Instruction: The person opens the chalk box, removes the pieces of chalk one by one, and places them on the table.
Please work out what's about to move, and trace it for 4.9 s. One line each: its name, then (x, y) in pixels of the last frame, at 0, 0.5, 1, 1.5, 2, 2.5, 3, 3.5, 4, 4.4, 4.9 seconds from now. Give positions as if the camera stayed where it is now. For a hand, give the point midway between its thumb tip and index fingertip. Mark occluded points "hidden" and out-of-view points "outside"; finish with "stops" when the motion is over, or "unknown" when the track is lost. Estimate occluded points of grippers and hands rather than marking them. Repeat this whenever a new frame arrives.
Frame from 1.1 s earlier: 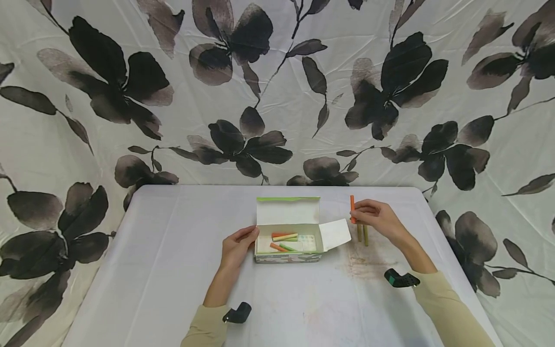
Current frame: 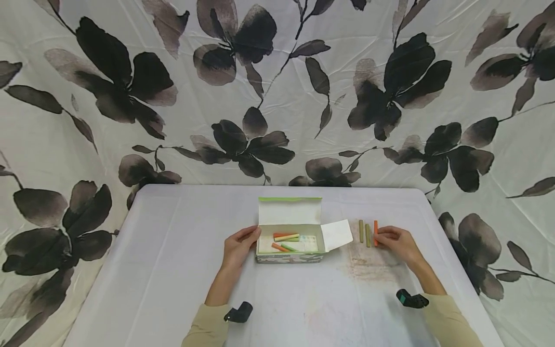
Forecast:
light green chalk stick: (289, 248) (289, 248) (289, 248) (289, 248) (289, 248) (289, 248) (289, 248) (289, 248) (288, 247) (295, 236) (314, 221)
right hand: (365, 232) (366, 236) (366, 223) (357, 215) (337, 212) (307, 220) (289, 235) (283, 245) (282, 247) (287, 237) (305, 221)

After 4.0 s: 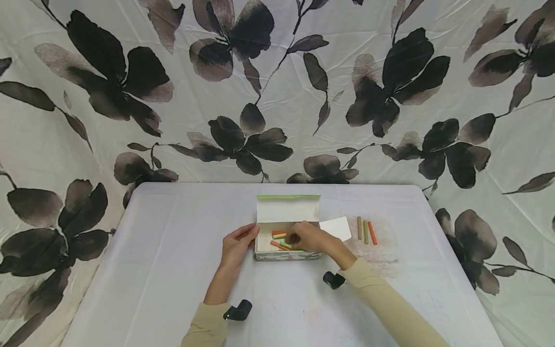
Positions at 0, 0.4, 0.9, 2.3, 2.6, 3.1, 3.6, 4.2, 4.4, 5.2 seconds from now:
light green chalk stick: (287, 245) (293, 234) (312, 218) (355, 213) (355, 221) (352, 226) stops
right hand: (280, 245) (286, 234) (303, 219) (347, 209) (346, 217) (343, 222) (344, 217) (338, 204) (330, 204) (288, 225)

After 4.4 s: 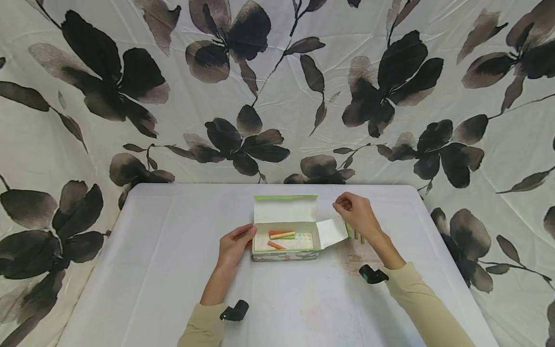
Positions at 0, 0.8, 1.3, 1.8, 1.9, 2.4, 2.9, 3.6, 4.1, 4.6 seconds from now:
light orange chalk stick: (276, 245) (276, 245) (276, 245) (274, 245) (274, 245) (276, 248) (289, 234) (315, 218) (334, 214) (353, 213)
right hand: (327, 204) (285, 225) (270, 239) (269, 245) (268, 246) (269, 244) (280, 233) (305, 215) (325, 210) (343, 210)

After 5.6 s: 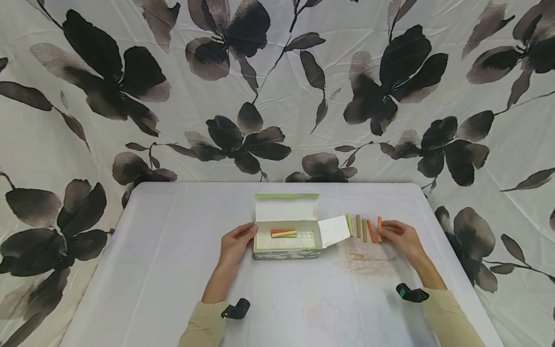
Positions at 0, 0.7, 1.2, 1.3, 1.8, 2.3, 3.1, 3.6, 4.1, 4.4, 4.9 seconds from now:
red chalk stick: hidden hidden hidden hidden hidden hidden hidden hidden hidden (283, 246) (293, 236)
right hand: (369, 224) (368, 226) (365, 215) (363, 213) (347, 206) (325, 205) (286, 230) (277, 243) (277, 248) (277, 245) (281, 233)

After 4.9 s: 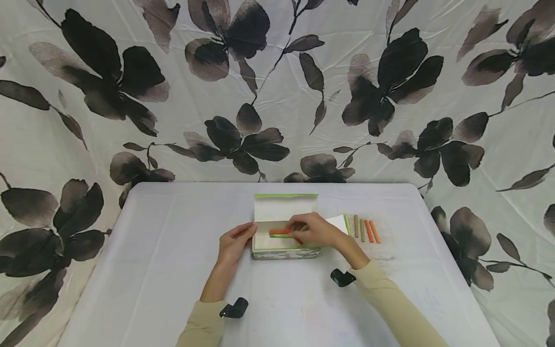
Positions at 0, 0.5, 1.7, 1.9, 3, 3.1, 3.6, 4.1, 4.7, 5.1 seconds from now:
red chalk stick: (292, 236) (309, 227) (352, 228) (355, 229) (357, 253) stops
right hand: (280, 232) (297, 221) (343, 219) (346, 222) (346, 244) (346, 245) (348, 237) (344, 219) (323, 210) (306, 215)

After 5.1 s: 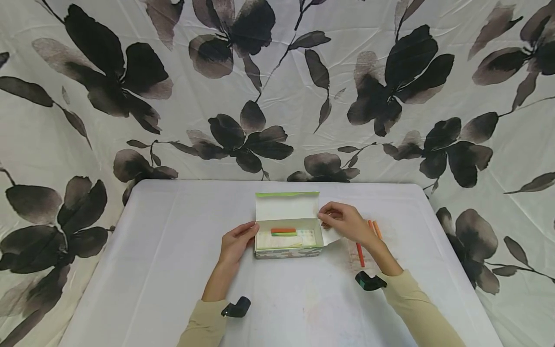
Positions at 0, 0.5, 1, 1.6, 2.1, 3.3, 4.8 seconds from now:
bright green chalk stick: (284, 234) (284, 234) (284, 234) (280, 235) (280, 236) (285, 235) (342, 218)
right hand: (310, 215) (290, 227) (280, 235) (279, 236) (278, 237) (278, 235) (333, 218)

